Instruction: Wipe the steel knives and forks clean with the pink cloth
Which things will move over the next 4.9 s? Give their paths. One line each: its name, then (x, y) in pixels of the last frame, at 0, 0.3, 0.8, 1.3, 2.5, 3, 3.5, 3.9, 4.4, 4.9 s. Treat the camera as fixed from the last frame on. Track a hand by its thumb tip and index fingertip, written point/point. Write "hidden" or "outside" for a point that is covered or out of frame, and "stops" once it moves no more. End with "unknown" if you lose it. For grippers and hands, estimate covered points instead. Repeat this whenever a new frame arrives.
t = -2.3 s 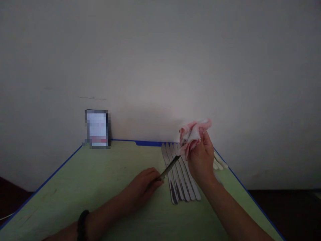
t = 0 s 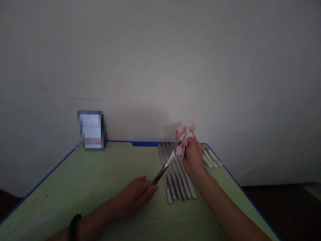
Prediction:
steel table knife: (168, 164) (160, 157) (167, 160) (171, 157) (170, 148) (170, 150) (161, 148) (168, 149) (165, 151) (163, 151)
pink and white cloth: (184, 137) (158, 154) (180, 136) (183, 141) (174, 137) (176, 140) (155, 158) (169, 144) (189, 125) (170, 137)
left hand: (157, 185)/(148, 197) (157, 181)/(149, 194) (157, 178)/(151, 192) (158, 180)/(157, 193) (156, 172)/(152, 189) (157, 174)/(153, 191) (160, 177)/(155, 189) (158, 174)/(153, 187) (156, 173)/(159, 180) (156, 175)/(157, 182)
right hand: (188, 128)/(185, 132) (166, 143)/(160, 153) (188, 124)/(180, 130) (188, 127)/(177, 141) (177, 131)/(170, 128) (173, 133)/(169, 130) (157, 144)/(154, 154) (177, 129)/(166, 134) (189, 129)/(186, 120) (168, 139)/(170, 142)

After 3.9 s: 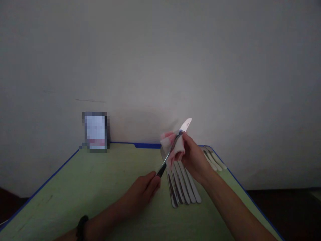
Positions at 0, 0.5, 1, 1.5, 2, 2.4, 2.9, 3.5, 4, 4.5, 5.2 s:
steel table knife: (171, 151) (168, 153) (166, 153) (165, 154) (172, 157) (164, 154) (171, 160) (175, 163) (177, 162) (169, 157) (166, 157)
pink and white cloth: (173, 146) (192, 127) (173, 139) (168, 140) (163, 149) (159, 156) (176, 141) (192, 133) (191, 134) (169, 147) (162, 155)
left hand: (161, 177)/(156, 189) (159, 176)/(162, 183) (159, 177)/(160, 184) (161, 179)/(161, 187) (162, 182)/(159, 193) (162, 182)/(160, 190) (164, 186)/(160, 197) (163, 186)/(159, 196) (164, 187)/(161, 198) (162, 181)/(159, 192) (162, 181)/(160, 191)
right hand: (180, 132)/(169, 136) (192, 131)/(189, 122) (171, 142)/(173, 144) (174, 139)/(175, 139) unknown

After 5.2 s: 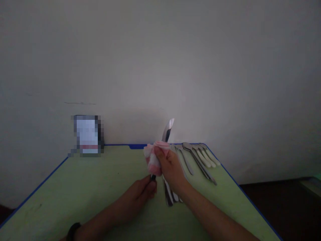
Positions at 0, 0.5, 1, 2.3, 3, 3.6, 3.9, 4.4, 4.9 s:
steel table knife: (160, 157) (166, 165) (166, 167) (163, 166) (166, 163) (161, 165) (166, 163) (155, 163) (164, 165)
pink and white cloth: (155, 156) (179, 139) (179, 139) (173, 143) (181, 137) (170, 143) (178, 139) (150, 163) (173, 144)
left hand: (156, 182)/(155, 192) (158, 185)/(143, 198) (157, 192)/(145, 204) (154, 185)/(149, 197) (154, 184)/(150, 194) (154, 183)/(150, 193) (154, 184)/(150, 193) (151, 183)/(150, 192) (154, 186)/(149, 193)
right hand: (156, 145)/(151, 154) (187, 128)/(170, 132) (181, 128)/(168, 131) (174, 134)/(166, 137) (182, 127)/(173, 132) (174, 132)/(165, 135) (181, 130)/(169, 134) (151, 151)/(146, 152) (177, 135)/(164, 140)

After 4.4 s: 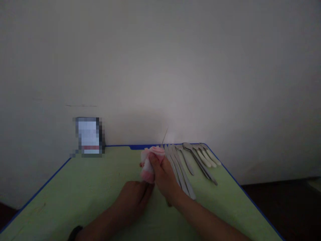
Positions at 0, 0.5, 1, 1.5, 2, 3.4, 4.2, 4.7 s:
steel table knife: (155, 163) (165, 165) (169, 164) (163, 154) (164, 159) (162, 125) (139, 144) (113, 137)
pink and white cloth: (151, 162) (173, 143) (188, 133) (160, 150) (165, 145) (161, 117) (136, 149) (144, 166)
left hand: (152, 183)/(151, 191) (155, 186)/(150, 193) (155, 183)/(151, 195) (154, 183)/(152, 190) (151, 181)/(147, 190) (144, 159)/(132, 173) (113, 92)/(128, 101) (68, 101)/(59, 106)
right hand: (151, 150)/(147, 151) (176, 134)/(164, 140) (193, 123)/(179, 123) (163, 141)/(153, 145) (167, 136)/(156, 139) (168, 108)/(163, 125) (134, 140)/(136, 153) (139, 163)/(144, 175)

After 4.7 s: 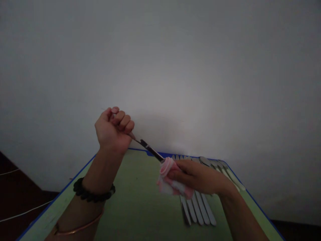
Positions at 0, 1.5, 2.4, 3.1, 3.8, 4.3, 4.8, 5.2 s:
steel table knife: (143, 144) (133, 141) (142, 146) (144, 149) (139, 146) (153, 154) (140, 147) (142, 145)
pink and white cloth: (171, 177) (175, 170) (175, 175) (178, 182) (172, 170) (167, 176) (172, 171) (179, 169)
left hand: (114, 109)/(112, 114) (102, 109)/(96, 126) (119, 117)/(112, 129) (120, 119)/(113, 132) (113, 117)/(108, 131) (138, 121)/(130, 135) (116, 119)/(111, 132) (117, 122)/(112, 134)
right hand: (168, 174)/(171, 187) (172, 168)/(173, 172) (171, 174)/(170, 175) (172, 180)/(172, 182) (168, 170)/(167, 171) (160, 172)/(163, 180) (167, 169)/(167, 172) (173, 167)/(175, 171)

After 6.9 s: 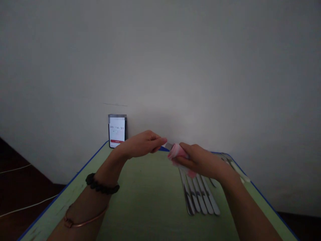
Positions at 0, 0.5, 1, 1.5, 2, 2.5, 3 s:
steel table knife: (183, 155) (193, 142) (190, 147) (197, 144) (190, 143) (185, 138) (194, 142)
pink and white cloth: (179, 157) (188, 143) (196, 134) (218, 131) (201, 133) (185, 136) (213, 127)
left hand: (168, 141)/(153, 152) (171, 135)/(159, 151) (178, 172)/(180, 168) (183, 155)/(174, 161) (187, 151)/(175, 161) (181, 147)/(175, 157) (183, 152)/(173, 162)
right hand: (174, 159)/(178, 159) (183, 144)/(184, 143) (198, 124)/(187, 127) (225, 121)/(214, 126) (210, 124)/(201, 125) (186, 129)/(184, 131) (216, 120)/(214, 119)

